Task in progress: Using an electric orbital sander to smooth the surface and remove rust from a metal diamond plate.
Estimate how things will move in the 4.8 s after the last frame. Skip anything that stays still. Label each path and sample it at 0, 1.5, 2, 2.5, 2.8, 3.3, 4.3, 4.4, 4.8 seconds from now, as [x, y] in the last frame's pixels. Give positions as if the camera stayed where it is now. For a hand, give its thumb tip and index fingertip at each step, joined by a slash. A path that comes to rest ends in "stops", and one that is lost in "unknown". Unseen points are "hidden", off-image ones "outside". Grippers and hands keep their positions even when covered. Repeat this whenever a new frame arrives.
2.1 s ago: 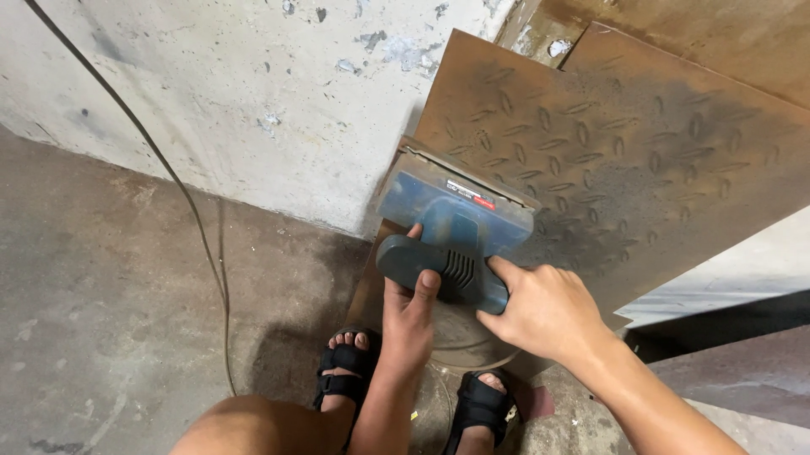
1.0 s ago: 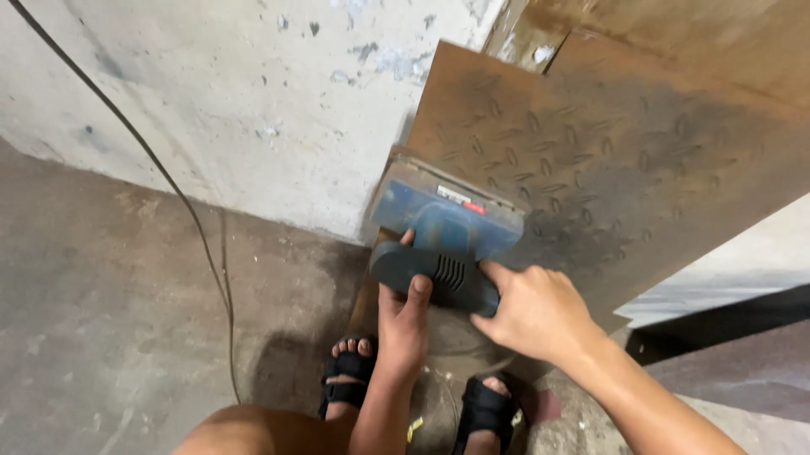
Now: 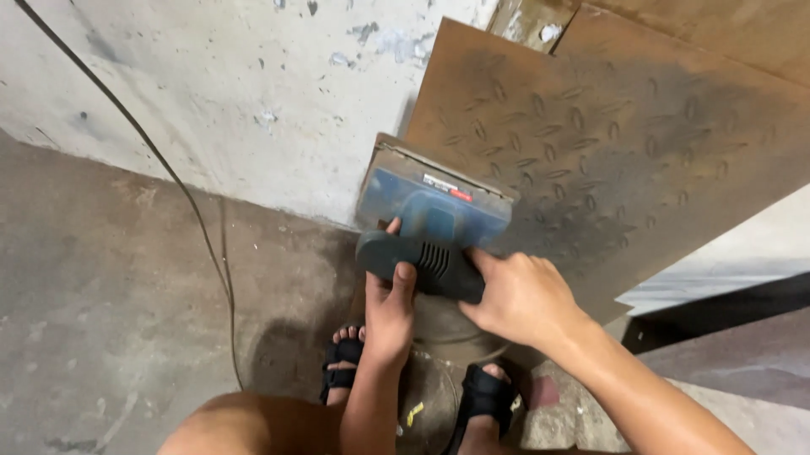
blue electric orbital sander: [433, 222] [385, 211] [334, 218] [467, 279] [523, 285] [535, 265] [511, 220] [514, 222] [521, 211]
left hand: [400, 268]/[389, 228] [343, 243]/[337, 210] [281, 256]/[284, 230] [440, 321]/[429, 290] [515, 331]/[494, 306] [548, 316]/[489, 266] [546, 258]/[487, 224] [551, 262]/[488, 228] [568, 261]/[499, 223]
right hand: [459, 306]/[481, 281] [414, 289]/[421, 252] [382, 294]/[380, 253] [505, 367]/[512, 316] [550, 376]/[560, 322] [559, 353]/[574, 301] [535, 304]/[551, 268] stops

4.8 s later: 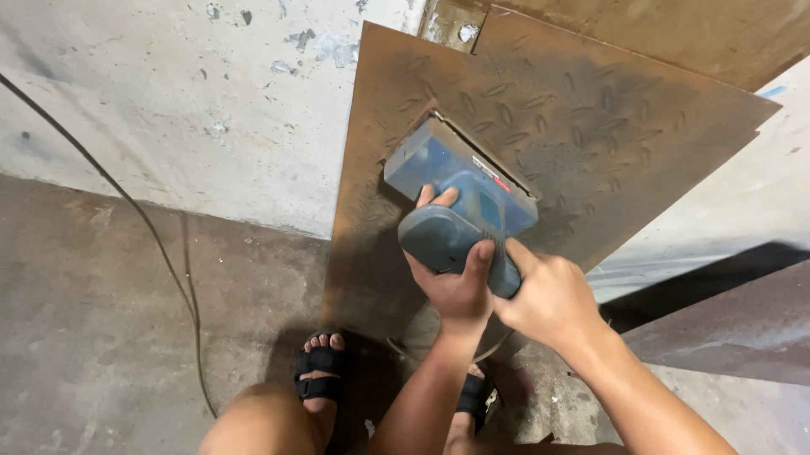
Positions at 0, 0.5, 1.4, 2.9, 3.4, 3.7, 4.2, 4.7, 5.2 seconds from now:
blue electric orbital sander: [463, 203] [451, 211] [427, 208] [400, 195] [384, 180] [373, 166] [356, 131] [327, 83] [492, 289]
left hand: [500, 248]/[438, 216] [473, 248]/[417, 215] [441, 241]/[389, 213] [411, 221]/[364, 199] [395, 208]/[353, 187] [375, 189]/[332, 170] [355, 152]/[302, 125] [314, 89]/[249, 74] [555, 334]/[500, 267]
right hand: [483, 295]/[504, 262] [477, 303]/[490, 256] [458, 299]/[472, 246] [441, 301]/[443, 256] [423, 289]/[427, 243] [407, 275]/[411, 225] [377, 245]/[398, 194] [354, 228]/[380, 169] [501, 372]/[516, 377]

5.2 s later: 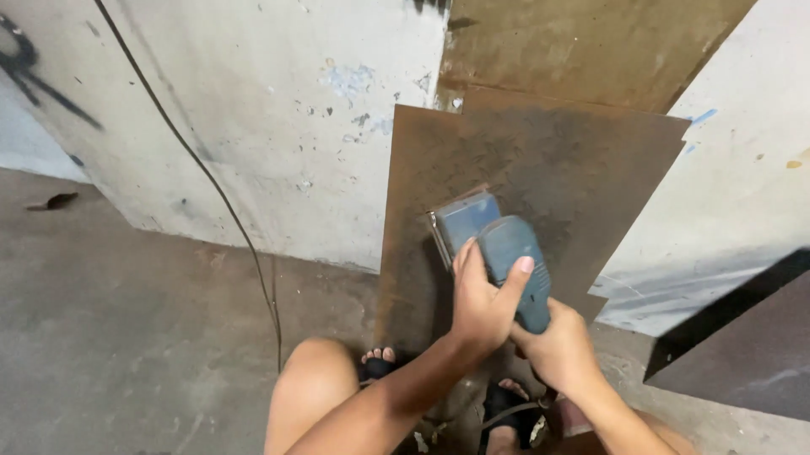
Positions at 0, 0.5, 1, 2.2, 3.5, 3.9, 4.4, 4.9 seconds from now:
blue electric orbital sander: [491, 253] [632, 263] [715, 298] [634, 286] [635, 235] [601, 236] [595, 264] [522, 201]
left hand: [524, 265]/[494, 235] [538, 275]/[536, 273] [478, 271]/[480, 284] [553, 351]/[530, 374] [592, 397]/[601, 353] [577, 384]/[585, 343] [556, 365]/[562, 349] [539, 294]/[527, 287]
right hand: [508, 322]/[521, 327] [615, 319]/[617, 338] [676, 349]/[676, 357] [623, 339]/[624, 348] [592, 305]/[588, 293] [571, 299]/[562, 288] [580, 293]/[709, 267] [510, 202]/[555, 169]

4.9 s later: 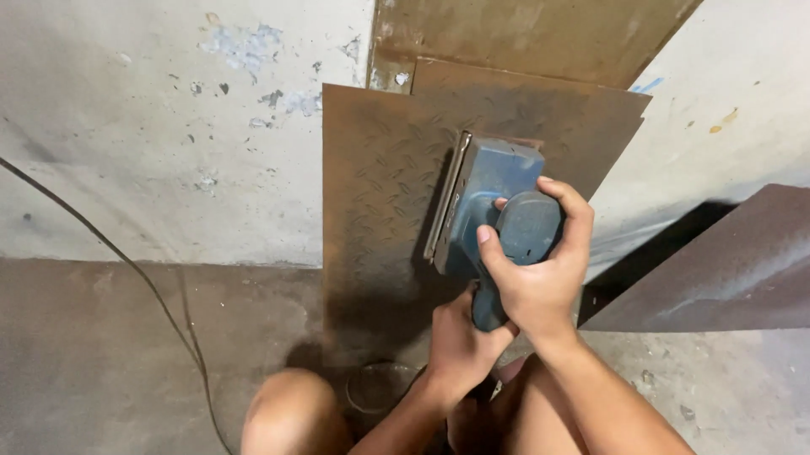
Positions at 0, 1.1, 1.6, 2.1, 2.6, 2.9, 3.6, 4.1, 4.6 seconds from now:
blue electric orbital sander: [494, 221] [416, 245] [402, 252] [381, 263] [381, 273] [375, 272] [374, 268] [366, 265] [378, 270]
left hand: [520, 322]/[501, 310] [455, 335]/[443, 340] [440, 340]/[421, 354] [432, 344]/[418, 352] [440, 349]/[421, 356] [435, 348]/[419, 349] [431, 339]/[423, 337] [427, 336]/[420, 344] [433, 343]/[428, 349]
right hand: [486, 231]/[541, 190] [391, 266]/[401, 236] [368, 258]/[375, 257] [334, 276]/[343, 271] [331, 278]/[340, 275] [328, 278]/[338, 277] [332, 280]/[341, 273] [317, 278]/[325, 266] [334, 282]/[338, 260]

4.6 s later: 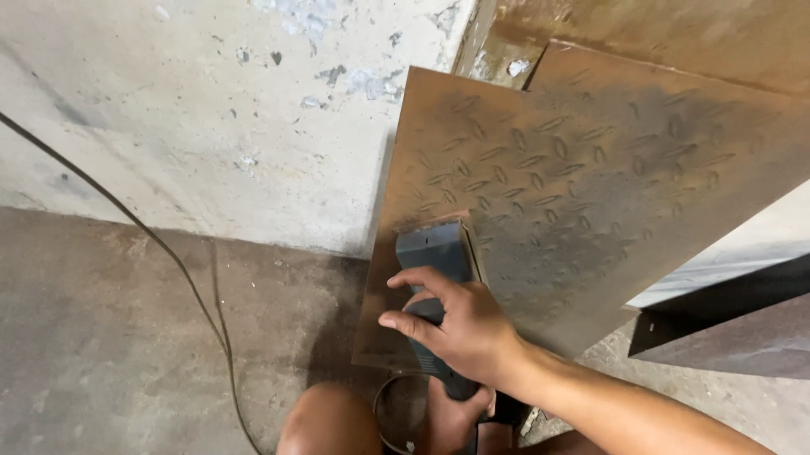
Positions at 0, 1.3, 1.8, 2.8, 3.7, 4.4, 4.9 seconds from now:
blue electric orbital sander: [438, 293] [438, 289] [433, 297] [439, 301] [443, 311] [442, 316] [436, 313]
left hand: [489, 382]/[483, 389] [490, 382]/[480, 394] [489, 386]/[473, 378] [491, 386]/[473, 382] [495, 399]/[488, 412] [493, 398]/[489, 417] [490, 394]/[487, 420]
right hand: [391, 319]/[396, 284] [385, 315]/[391, 270] [382, 328]/[390, 283] [390, 332]/[395, 288] [399, 339]/[402, 296] [398, 341]/[402, 299] [390, 342]/[391, 296]

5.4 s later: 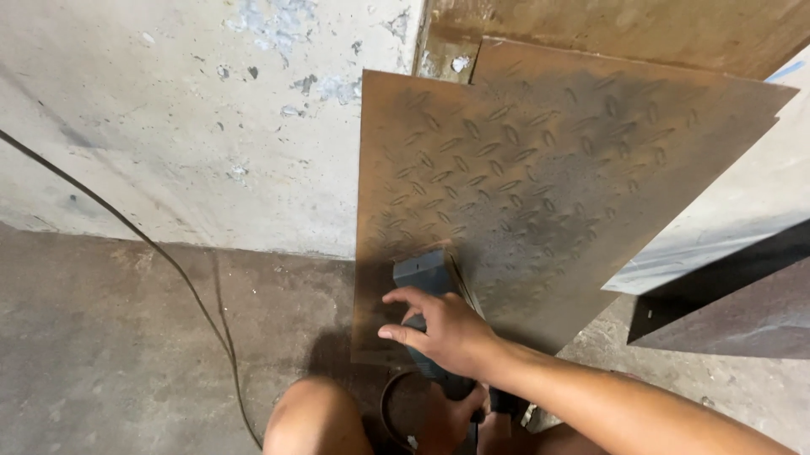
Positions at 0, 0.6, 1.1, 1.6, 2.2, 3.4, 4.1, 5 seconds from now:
blue electric orbital sander: [428, 311] [429, 303] [432, 290] [459, 270] [446, 280] [441, 287] [477, 274] [402, 279]
left hand: [480, 383]/[474, 381] [479, 376]/[472, 369] [472, 375]/[455, 366] [487, 358]/[463, 369] [487, 362]/[476, 363] [484, 365]/[471, 365] [504, 361]/[485, 373] [458, 359]/[445, 347]
right hand: [383, 332]/[385, 300] [382, 323]/[386, 286] [387, 299]/[390, 264] [424, 282]/[424, 250] [405, 297]/[405, 264] [403, 302]/[402, 266] [452, 276]/[458, 244] [350, 304]/[350, 262]

